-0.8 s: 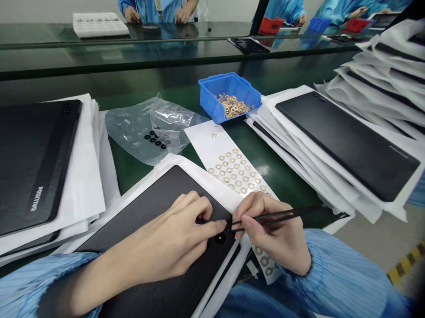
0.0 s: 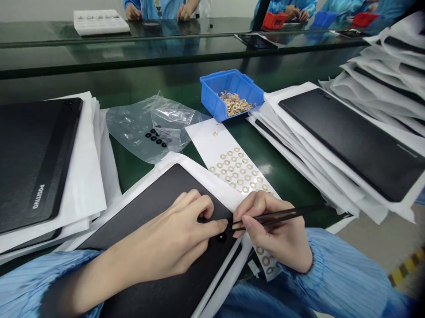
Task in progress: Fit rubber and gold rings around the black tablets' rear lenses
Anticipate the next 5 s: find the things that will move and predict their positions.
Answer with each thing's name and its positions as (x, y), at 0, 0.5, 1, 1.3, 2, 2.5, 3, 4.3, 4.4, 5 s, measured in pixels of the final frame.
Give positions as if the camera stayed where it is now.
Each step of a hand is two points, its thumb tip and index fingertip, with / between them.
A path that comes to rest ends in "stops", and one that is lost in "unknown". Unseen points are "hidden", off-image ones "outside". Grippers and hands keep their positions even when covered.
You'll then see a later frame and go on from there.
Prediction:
black tweezers: (278, 216) (291, 229) (288, 225) (286, 218) (290, 226) (301, 220) (161, 124) (214, 149) (223, 142) (220, 145)
black tablet with white liner: (163, 247) (165, 247) (165, 248) (164, 249) (164, 249) (164, 250) (163, 253) (183, 238) (183, 246) (9, 177)
black rubber ring: (229, 226) (229, 225) (228, 224) (228, 223) (229, 224) (229, 223) (234, 234) (234, 234) (234, 234) hidden
left hand: (205, 231)/(229, 229) (208, 231)/(224, 229) (208, 231)/(222, 231) (207, 231)/(224, 230) (205, 230)/(226, 229) (206, 228)/(222, 230) (208, 234)/(220, 229) (162, 182)/(152, 200) (161, 183)/(147, 205) outside
right hand: (239, 220)/(251, 225) (238, 224)/(249, 232) (236, 218)/(245, 229) (240, 215)/(248, 226) (242, 227)/(249, 230) (253, 218)/(259, 222) (135, 140)/(152, 147) (200, 163)/(219, 172) (207, 163)/(221, 172) (197, 142)/(214, 167)

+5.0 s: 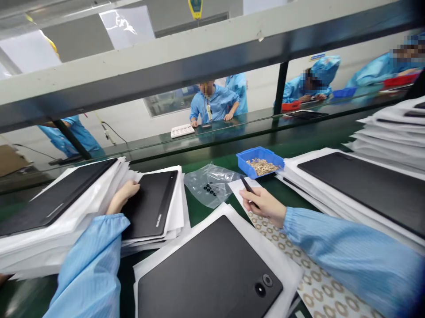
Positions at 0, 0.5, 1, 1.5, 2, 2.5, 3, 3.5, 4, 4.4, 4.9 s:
black tweezers: (250, 193) (278, 183) (277, 185) (275, 191) (279, 186) (282, 186) (284, 184) (282, 189) (286, 239) (289, 241) (289, 242)
gold ring sticker: hidden hidden hidden hidden (260, 205) (257, 206) (259, 204) (261, 212) (269, 274) stops
left hand: (145, 177)/(140, 185) (200, 195)/(200, 182) (259, 226)/(260, 213) (261, 227)/(262, 214) (259, 226)/(261, 213) (259, 226)/(261, 214) (258, 225)/(262, 214) (255, 218)/(261, 213) (248, 297)/(264, 293) (248, 297)/(269, 294) (249, 297)/(268, 293)
right hand: (237, 191)/(249, 207) (267, 169)/(268, 194) (263, 186)/(270, 190) (261, 192)/(266, 196) (261, 192)/(267, 198) (261, 190)/(265, 195) (263, 190)/(266, 194) (263, 195)/(270, 200) (266, 246)/(277, 250) (266, 249)/(277, 252) (266, 251)/(277, 255)

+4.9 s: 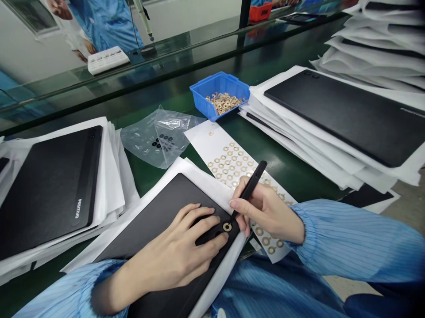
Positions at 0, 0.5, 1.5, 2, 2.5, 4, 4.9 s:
black tweezers: (250, 188) (251, 190) (264, 201) (275, 168) (290, 116) (168, 130) (164, 127)
black tablet with white liner: (169, 247) (169, 247) (169, 244) (159, 232) (156, 275) (151, 279) (151, 279)
gold ring sticker: (227, 227) (227, 226) (229, 225) (230, 202) (231, 173) hidden hidden
left hand: (209, 251)/(227, 238) (209, 251)/(227, 239) (213, 242)/(228, 226) (221, 242)/(221, 219) (215, 244)/(221, 223) (156, 166)/(152, 171) (162, 146)/(168, 145)
right hand: (225, 207)/(237, 204) (227, 207)/(238, 206) (237, 210)/(241, 214) unknown

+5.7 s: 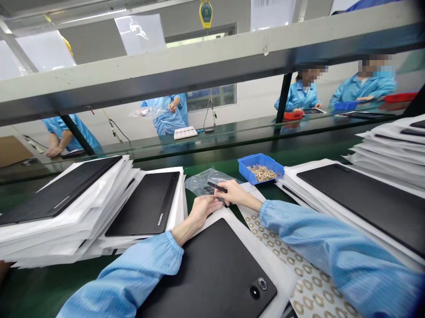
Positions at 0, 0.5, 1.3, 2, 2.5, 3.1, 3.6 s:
black tweezers: (218, 187) (219, 190) (225, 185) (267, 258) (265, 262) (239, 202) (226, 191)
black tablet with white liner: (212, 274) (212, 274) (212, 274) (208, 290) (204, 290) (204, 296) (206, 285)
left hand: (215, 193)/(218, 195) (216, 193)/(218, 196) (214, 209)/(207, 211) (235, 231)/(237, 228) (235, 231)/(237, 228) (234, 231)/(237, 230) (226, 222)/(224, 220)
right hand: (215, 194)/(216, 197) (217, 197)/(219, 201) (223, 197)/(228, 200) (264, 278)/(270, 286) (267, 279)/(272, 285) (231, 212)/(243, 220) (225, 201)/(227, 199)

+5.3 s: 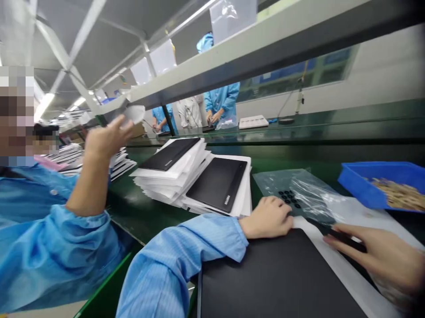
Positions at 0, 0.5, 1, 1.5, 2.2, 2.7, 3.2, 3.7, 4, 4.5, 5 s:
black tweezers: (345, 238) (331, 235) (337, 240) (381, 223) outside (413, 237) (417, 240) outside outside outside outside
black tablet with white liner: (272, 283) (270, 286) (276, 279) (250, 199) (214, 178) stops
gold ring sticker: hidden hidden hidden hidden hidden (360, 244) (362, 244) outside outside outside outside
left hand: (292, 219)/(290, 213) (286, 224)/(278, 220) (301, 226)/(288, 230) (238, 156)/(237, 163) (271, 190)/(270, 181) (362, 277)/(376, 266) (364, 277)/(377, 267) outside outside outside outside
right hand: (318, 234)/(323, 240) (320, 237)/(329, 246) (318, 243)/(310, 236) (360, 207)/(352, 231) (399, 193)/(387, 224) (372, 226)/(386, 237) (373, 224)/(385, 234) (415, 297)/outside (420, 300)/outside (414, 300)/outside (409, 307)/outside

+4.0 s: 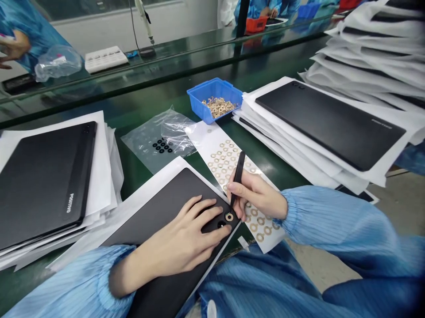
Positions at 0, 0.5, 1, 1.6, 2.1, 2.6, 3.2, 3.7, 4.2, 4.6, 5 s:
black tweezers: (237, 180) (237, 181) (239, 181) (247, 186) (252, 183) (218, 75) (173, 141) (173, 140) (172, 139) (166, 133) (165, 136)
gold ring sticker: (229, 216) (229, 216) (229, 216) (229, 215) (236, 223) hidden hidden hidden hidden hidden hidden
left hand: (212, 241)/(232, 230) (211, 242)/(232, 230) (216, 240)/(229, 223) (219, 235)/(231, 217) (218, 232)/(225, 219) (203, 215)/(207, 204) (148, 165)/(147, 168) (144, 160)/(136, 156) (148, 141)/(160, 147) (163, 144)/(168, 147) (166, 145)/(169, 147)
right hand: (226, 184)/(231, 189) (225, 184)/(231, 190) (225, 190)/(232, 192) (233, 195)/(234, 199) (242, 188)/(243, 194) (208, 74)/(210, 74) (168, 147)/(174, 148) unknown

